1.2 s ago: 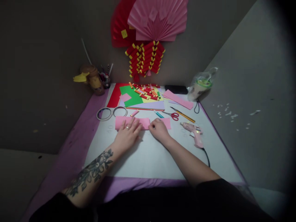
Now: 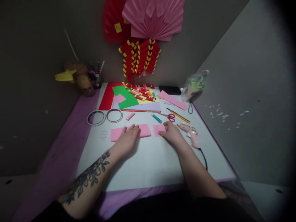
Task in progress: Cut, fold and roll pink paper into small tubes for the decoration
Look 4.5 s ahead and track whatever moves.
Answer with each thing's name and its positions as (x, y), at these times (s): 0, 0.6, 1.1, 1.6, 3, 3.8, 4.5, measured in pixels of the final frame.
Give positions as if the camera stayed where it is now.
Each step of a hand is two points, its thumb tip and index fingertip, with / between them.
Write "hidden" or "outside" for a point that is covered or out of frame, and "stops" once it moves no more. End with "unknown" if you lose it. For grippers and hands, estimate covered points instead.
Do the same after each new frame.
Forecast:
small pink paper square: (159, 129) (149, 131) (145, 130) (145, 129) (145, 130) (142, 131) (143, 130)
left hand: (135, 138)/(142, 131) (137, 140)/(141, 130) (140, 145)/(143, 131) stops
right hand: (160, 132)/(163, 126) (151, 130)/(154, 127) (146, 128)/(149, 125) (149, 135)/(148, 124) (147, 136)/(144, 126) (146, 136)/(142, 133) (146, 135)/(142, 132)

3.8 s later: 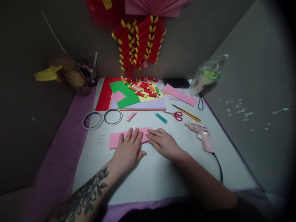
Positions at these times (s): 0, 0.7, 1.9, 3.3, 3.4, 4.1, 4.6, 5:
right hand: (149, 141)/(144, 136) (149, 139)/(144, 134) (150, 139)/(145, 135) (160, 140)/(155, 139) (158, 141)/(155, 141) (151, 136)/(155, 131) (151, 137)/(156, 133) (152, 138)/(154, 135)

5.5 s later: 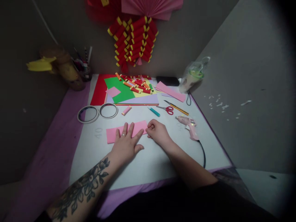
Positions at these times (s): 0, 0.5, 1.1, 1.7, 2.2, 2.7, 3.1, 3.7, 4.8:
folded pink paper strip: (127, 131) hidden hidden (128, 132) (128, 131) (128, 131) (128, 132) (129, 133) (115, 137)
small pink paper square: (141, 128) (142, 127) (142, 128) (141, 129) (141, 128) (141, 129) (141, 129) (142, 130) (129, 133)
right hand: (147, 130)/(148, 128) (148, 130)/(149, 128) (149, 131)/(149, 128) (151, 142)/(143, 133) (150, 139)/(144, 131) (145, 148)/(139, 134) (146, 148)/(139, 135) (145, 148)/(140, 135) (126, 155)/(123, 139)

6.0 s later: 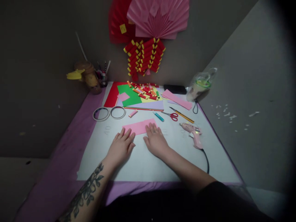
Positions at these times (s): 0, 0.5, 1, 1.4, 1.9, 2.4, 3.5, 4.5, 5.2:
small pink paper square: (150, 125) (150, 125) (151, 124) (152, 122) (133, 133) (130, 131) stops
left hand: (133, 144)/(135, 134) (132, 144)/(135, 134) (133, 144)/(135, 134) (132, 143)/(135, 133) (127, 134)/(128, 137) (121, 133)/(120, 126) (120, 141)/(129, 136) stops
right hand: (145, 137)/(147, 126) (153, 127)/(148, 118) (153, 128)/(150, 119) (153, 117)/(149, 117) (137, 130)/(137, 127) stops

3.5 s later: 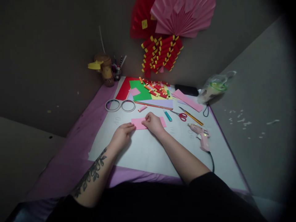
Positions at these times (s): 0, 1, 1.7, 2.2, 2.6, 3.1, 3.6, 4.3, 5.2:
small pink paper square: (138, 124) (138, 124) (138, 123) (138, 124) (139, 124) (170, 102) stops
left hand: (128, 131)/(137, 128) (128, 132)/(137, 129) (129, 132)/(137, 130) (130, 132)/(137, 130) (129, 132)/(137, 129) (136, 132)/(137, 129) (148, 138)/(148, 126) (144, 136)/(139, 132) (150, 142)/(149, 128)
right hand: (143, 122)/(147, 120) (143, 122)/(147, 120) (143, 123)/(146, 121) (143, 123)/(146, 120) (145, 122)/(147, 119) (162, 121)/(160, 116) (150, 139)/(146, 127) (167, 132)/(164, 126) (148, 136)/(145, 127)

